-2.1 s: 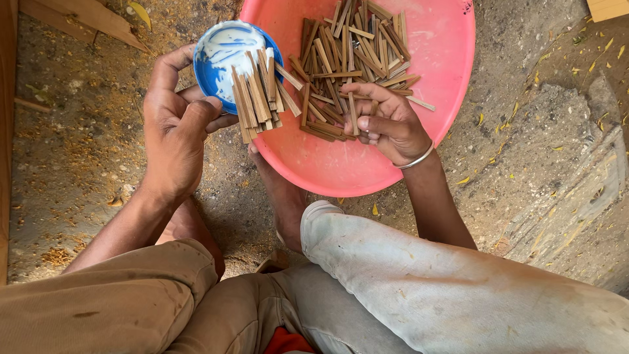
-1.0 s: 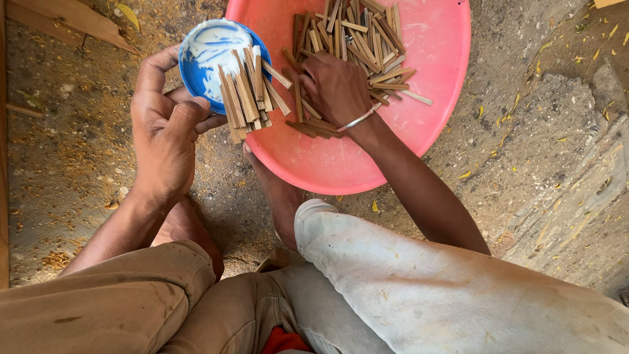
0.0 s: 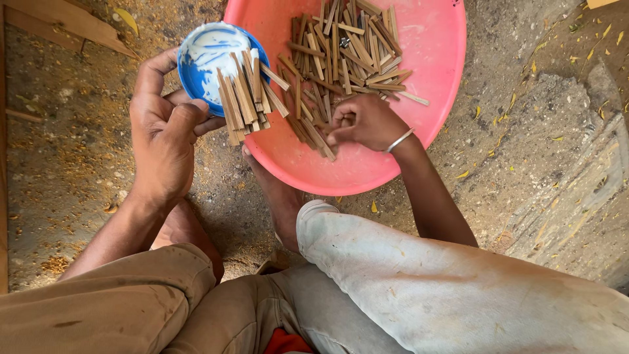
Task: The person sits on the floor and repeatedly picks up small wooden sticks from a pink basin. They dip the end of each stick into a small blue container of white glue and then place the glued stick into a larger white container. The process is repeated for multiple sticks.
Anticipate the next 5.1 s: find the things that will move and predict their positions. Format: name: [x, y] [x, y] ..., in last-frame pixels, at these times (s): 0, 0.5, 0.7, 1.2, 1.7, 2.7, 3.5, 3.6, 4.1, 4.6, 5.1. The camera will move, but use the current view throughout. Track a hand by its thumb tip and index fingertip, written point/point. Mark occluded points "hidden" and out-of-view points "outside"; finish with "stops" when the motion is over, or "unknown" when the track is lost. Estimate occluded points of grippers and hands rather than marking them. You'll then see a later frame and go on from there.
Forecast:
small wooden stick: hidden [339, 121] [346, 115] [379, 97] hidden hidden hidden hidden hidden hidden hidden
small wooden stick: hidden hidden hidden hidden hidden [330, 144] [381, 110] [377, 112] hidden hidden hidden
left hand: [196, 102]/[183, 51] [197, 103]/[185, 52] [196, 103]/[184, 52] [196, 102]/[183, 51] [197, 103]/[183, 50] [199, 89]/[183, 32] [198, 91]/[185, 35] [198, 91]/[185, 35] [200, 86]/[187, 35] [197, 94]/[184, 40] [197, 96]/[184, 43]
right hand: [334, 138]/[341, 130] [348, 138]/[337, 110] [356, 126]/[340, 95] [381, 87]/[374, 84] [331, 111]/[339, 112] [331, 127]/[334, 136] [378, 88]/[380, 101] [381, 92]/[375, 102] [383, 86]/[375, 97] [380, 96]/[387, 84] [376, 149]/[380, 141]

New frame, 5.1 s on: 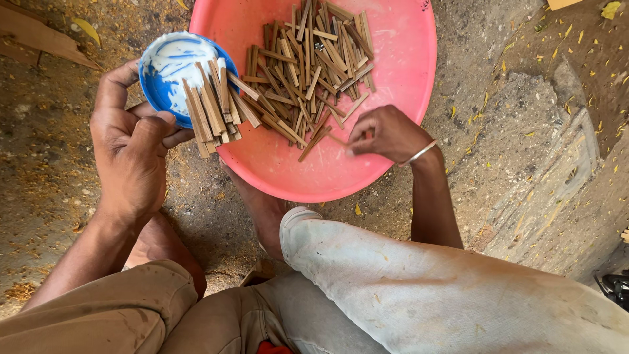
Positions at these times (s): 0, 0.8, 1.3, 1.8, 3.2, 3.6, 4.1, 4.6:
right hand: [355, 154]/[358, 147] [354, 102]/[365, 101] [330, 121]/[338, 124] [345, 106]/[351, 110] [359, 108]/[357, 104] [322, 122]/[331, 126] [364, 105]/[348, 96] [336, 117]/[337, 116]

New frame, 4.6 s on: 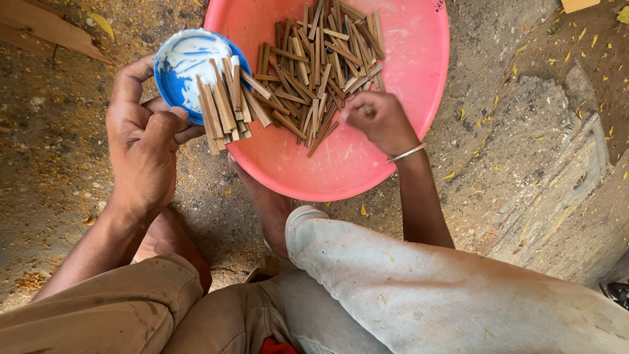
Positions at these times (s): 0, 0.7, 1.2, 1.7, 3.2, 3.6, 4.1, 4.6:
small wooden stick: hidden hidden hidden [344, 147] [346, 119] hidden hidden hidden
right hand: [345, 115]/[346, 114] [372, 108]/[379, 107] [340, 116]/[343, 111] [349, 143]/[360, 133] [355, 119]/[337, 104] [357, 100]/[353, 87] [361, 88]/[371, 66] [344, 140]/[344, 143]

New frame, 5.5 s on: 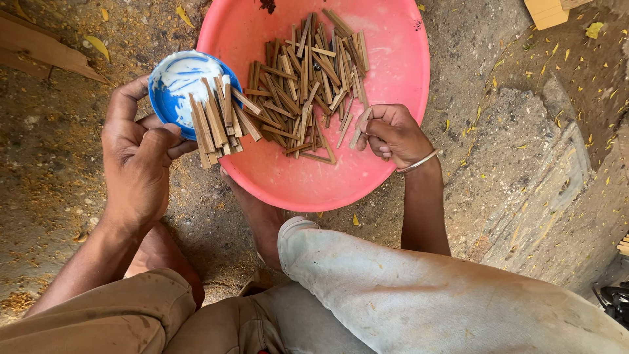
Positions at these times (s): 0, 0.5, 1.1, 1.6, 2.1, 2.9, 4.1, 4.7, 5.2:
blue glue lid: [195, 95] [193, 97] [196, 94] [198, 97] [184, 82] [190, 84] [195, 94] [199, 90] [219, 73]
bunch of glue-tipped sticks: [217, 120] [216, 122] [218, 118] [220, 121] [207, 109] [210, 108] [216, 119] [222, 113] [242, 97]
small wooden stick: hidden hidden [351, 145] [370, 116] [450, 6] outside outside outside hidden
left hand: [173, 119]/[160, 71] [174, 118]/[160, 68] [173, 121]/[161, 70] [173, 121]/[160, 73] [158, 112]/[147, 61] [160, 109]/[152, 64] [171, 113]/[163, 72] [175, 118]/[166, 72] [193, 103]/[180, 56]
right hand: [366, 125]/[363, 130] [353, 101]/[359, 114] [345, 132]/[353, 128] [378, 128]/[371, 126] [468, 12]/outside outside outside outside outside

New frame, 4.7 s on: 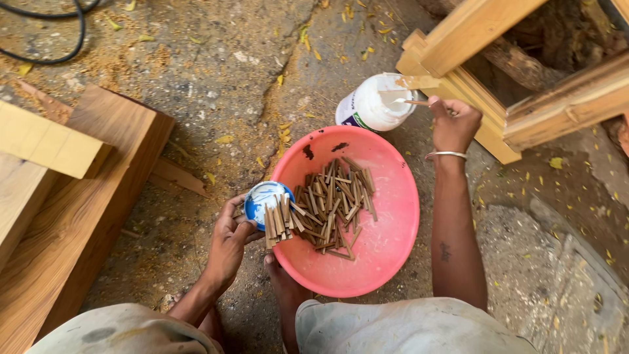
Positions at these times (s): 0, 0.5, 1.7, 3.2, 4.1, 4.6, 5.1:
blue glue lid: [268, 206] [282, 196] [283, 199] [279, 200] [278, 199] [280, 197] [282, 195]
bunch of glue-tipped sticks: [280, 220] [294, 210] [294, 212] [290, 213] [289, 213] [291, 211] [293, 209]
small wooden stick: hidden hidden [361, 196] [406, 141] [394, 99] [417, 116] [386, 146]
left hand: [252, 222]/[251, 195] [264, 214]/[261, 187] [268, 215]/[264, 189] [265, 218]/[262, 190] [263, 216]/[261, 189] [264, 214]/[261, 188] [266, 212]/[262, 186]
right hand: [433, 98]/[434, 108] [434, 128]/[431, 137] [369, 185]/[363, 175] [421, 140]/[422, 141] [393, 102]/[399, 103] [435, 120]/[434, 126] [411, 154]/[408, 157]

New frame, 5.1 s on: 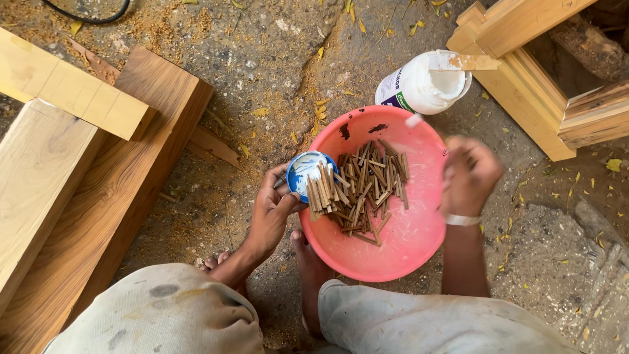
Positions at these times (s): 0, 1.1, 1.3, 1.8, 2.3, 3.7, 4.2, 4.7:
small wooden stick: hidden [401, 179] [416, 165] [490, 88] [448, 89] [459, 104] [367, 169] hidden
right hand: [454, 145]/[449, 148] [411, 178]/[409, 158] [427, 166]/[429, 154] [489, 94]/[497, 89] [456, 83]/[462, 79] [478, 107]/[478, 110] [395, 180]/[395, 176] [353, 191]/[358, 178]

